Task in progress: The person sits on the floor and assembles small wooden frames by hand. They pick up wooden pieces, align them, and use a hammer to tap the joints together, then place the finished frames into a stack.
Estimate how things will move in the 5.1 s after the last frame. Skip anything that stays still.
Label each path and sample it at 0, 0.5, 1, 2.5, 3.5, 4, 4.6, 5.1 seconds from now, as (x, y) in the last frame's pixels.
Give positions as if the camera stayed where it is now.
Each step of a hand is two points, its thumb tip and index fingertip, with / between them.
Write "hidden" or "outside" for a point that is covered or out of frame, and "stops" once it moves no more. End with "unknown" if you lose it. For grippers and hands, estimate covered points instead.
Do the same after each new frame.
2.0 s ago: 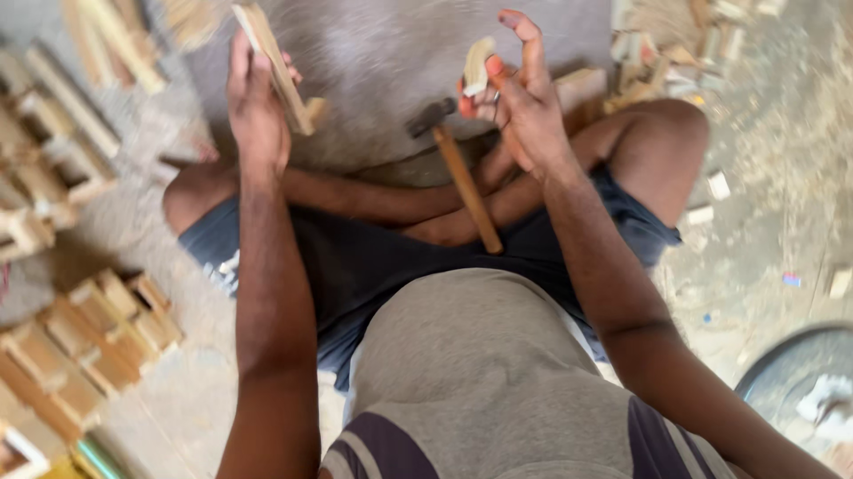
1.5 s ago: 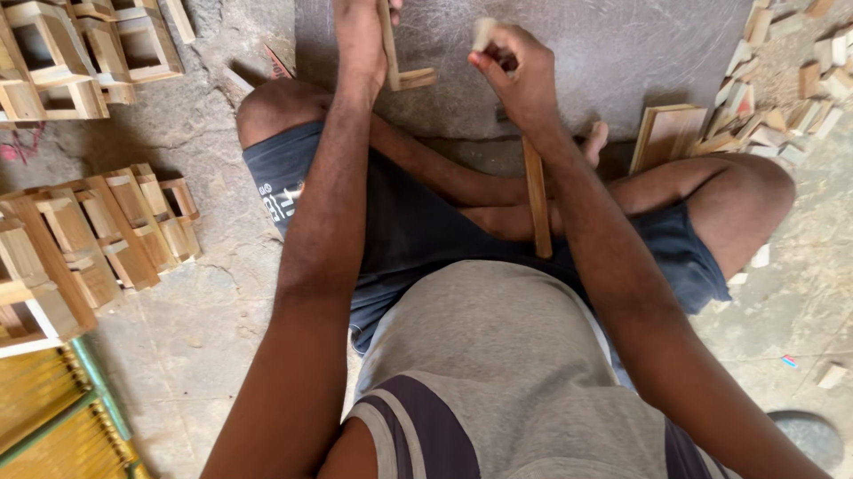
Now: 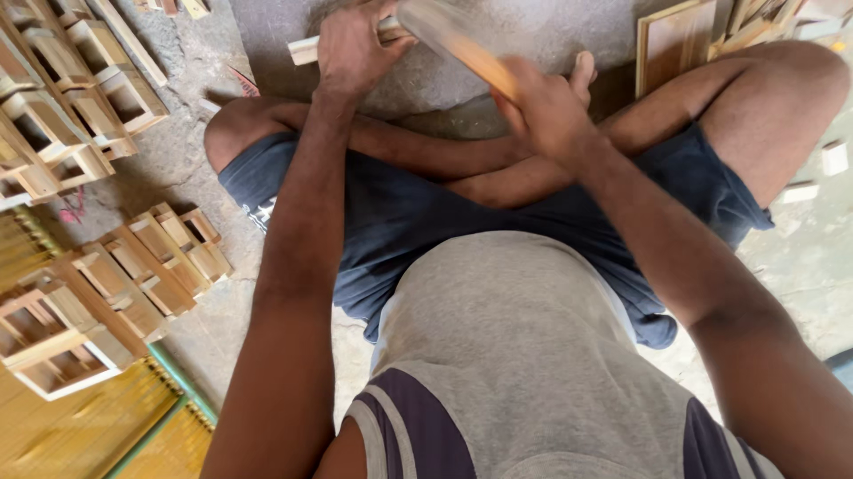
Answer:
hammer with wooden handle: (480, 60) (540, 98) (549, 74) hidden (514, 83) (639, 176) (565, 73) (570, 102)
wooden slat with attached end block: (346, 40) outside (365, 26) (365, 26) hidden hidden outside (391, 8)
small wooden block: (415, 8) outside outside hidden hidden hidden hidden hidden
yellowish wooden slat: hidden outside outside outside (384, 7) (379, 17) outside outside
left hand: (413, 38)/outside (330, 23)/outside outside outside (440, 3)/outside (438, 14)/outside outside (339, 1)/(326, 8)
right hand: (499, 96)/(497, 73) (537, 128)/(539, 130) (534, 92)/(548, 85) (538, 68)/(508, 40) (520, 119)/(532, 86) (534, 120)/(543, 101) (554, 111)/(567, 120) (554, 83)/(581, 43)

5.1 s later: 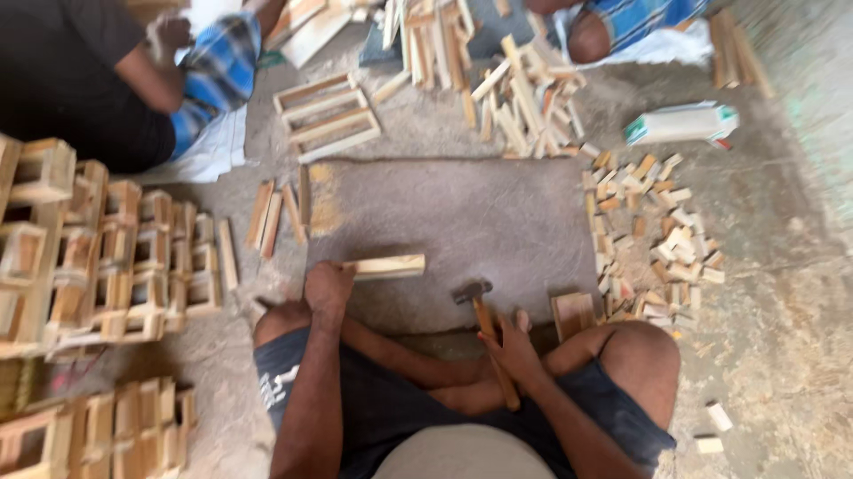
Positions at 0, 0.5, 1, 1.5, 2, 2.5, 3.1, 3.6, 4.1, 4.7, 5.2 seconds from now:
hammer with wooden handle: (490, 339) (490, 344) (490, 344) (490, 344) (490, 344) (477, 314) (438, 299) (442, 291) (448, 274) (482, 358) (440, 363)
wooden slat with attached end block: (384, 274) (385, 275) (372, 271) (369, 271) (366, 270) (363, 269) hidden hidden (354, 268) (442, 316) (322, 306)
yellowish wooden slat: (381, 265) (384, 265) (377, 259) (377, 267) (360, 268) (364, 262) (350, 265) (349, 270) (355, 260) (413, 300) (283, 294)
left hand: (354, 264)/(343, 266) (358, 259)/(342, 257) (428, 270)/(424, 256) (414, 272)/(410, 256) (410, 268)/(409, 256) (406, 267)/(401, 254) (400, 271)/(393, 257) (400, 274)/(392, 263) (398, 272)/(389, 226) (438, 264)/(437, 261) (292, 354)/(251, 295)
right hand: (480, 329)/(494, 310) (650, 269)/(642, 254) (438, 416)/(437, 408) (500, 313)/(486, 318) (541, 238)/(540, 237) (465, 316)/(473, 317) (429, 308)/(436, 305) (434, 302)/(440, 294) (454, 305)/(459, 294) (462, 340)/(466, 310) (408, 390)/(389, 360)

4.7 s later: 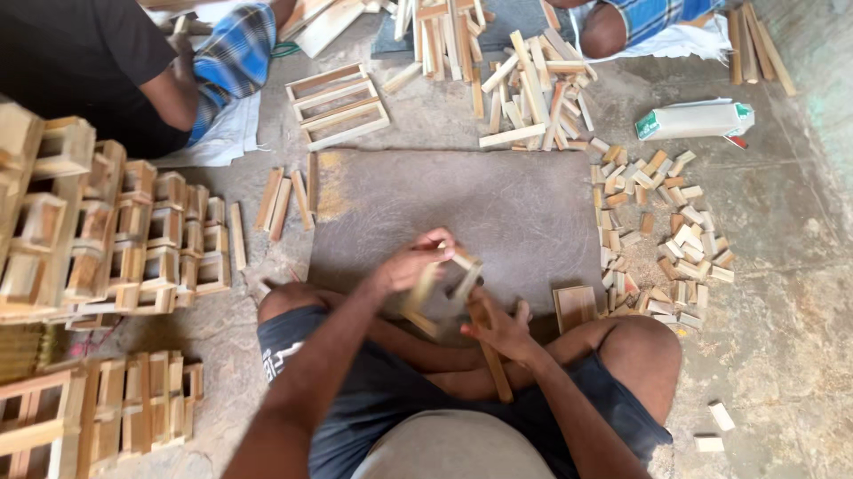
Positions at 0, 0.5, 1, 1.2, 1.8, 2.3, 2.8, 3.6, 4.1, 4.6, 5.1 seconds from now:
hammer with wooden handle: (488, 343) (447, 340) (458, 350) (446, 336) (477, 322) stops
wooden slat with attached end block: (453, 301) (338, 279) outside outside stops
yellowish wooden slat: (425, 282) (293, 270) outside outside stops
pale wooden slat: (280, 209) (280, 209) (280, 209) (280, 209) (280, 209) (280, 181) (346, 225) (360, 234) (354, 228) (349, 235) (361, 240)
left hand: (451, 248)/(450, 245) (303, 319)/(269, 260) outside outside (289, 185)/(268, 178) (286, 186)/(274, 177) (354, 211)/(363, 211) (353, 213)/(366, 219) (359, 217)/(356, 208) (350, 210)/(362, 214) (351, 210)/(367, 213)
right hand: (469, 324)/(475, 295) (411, 365)/(396, 335) (420, 333)/(419, 315) (429, 333)/(428, 316) (621, 356)/(648, 351) (626, 331)/(644, 328) (556, 313)/(567, 305) (515, 355)/(515, 333) (496, 287)/(497, 279) (499, 294)/(503, 294) (647, 241)/(649, 213)

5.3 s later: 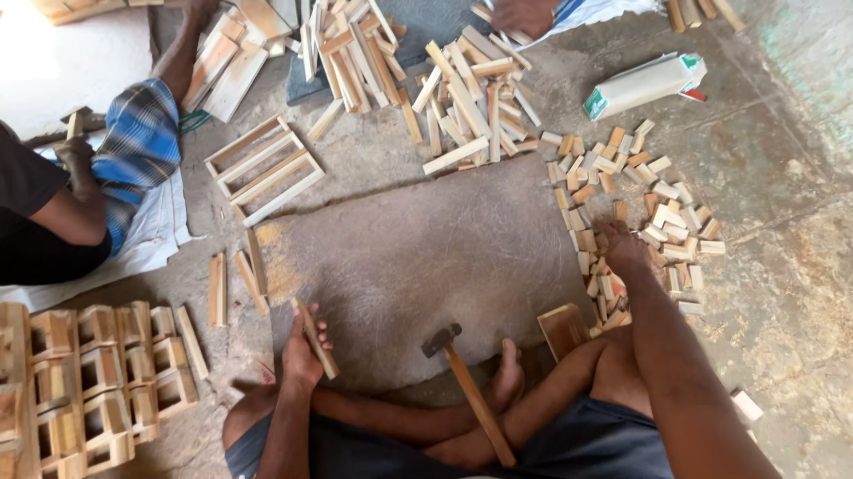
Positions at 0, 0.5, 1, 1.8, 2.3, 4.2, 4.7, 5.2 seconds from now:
pale wooden slat: (316, 339) (320, 323) (301, 311) (321, 320) (326, 325) (357, 337) (287, 315) (307, 305)
small wooden block: hidden (571, 239) (391, 289) (358, 313) (357, 318) hidden (328, 343) hidden
small wooden block: hidden hidden hidden hidden hidden hidden (456, 293) (372, 314)
left hand: (292, 311)/(314, 305) (294, 298)/(304, 295) (277, 284)/(287, 288) (363, 316)/(343, 307) (366, 318)/(358, 301) (351, 336)/(348, 313) (271, 291)/(271, 277) (320, 297)/(315, 304)
right hand: (617, 239)/(601, 217) (565, 237)/(564, 234) (396, 298)/(391, 288) (368, 313)/(368, 298) (376, 325)/(374, 298) unknown

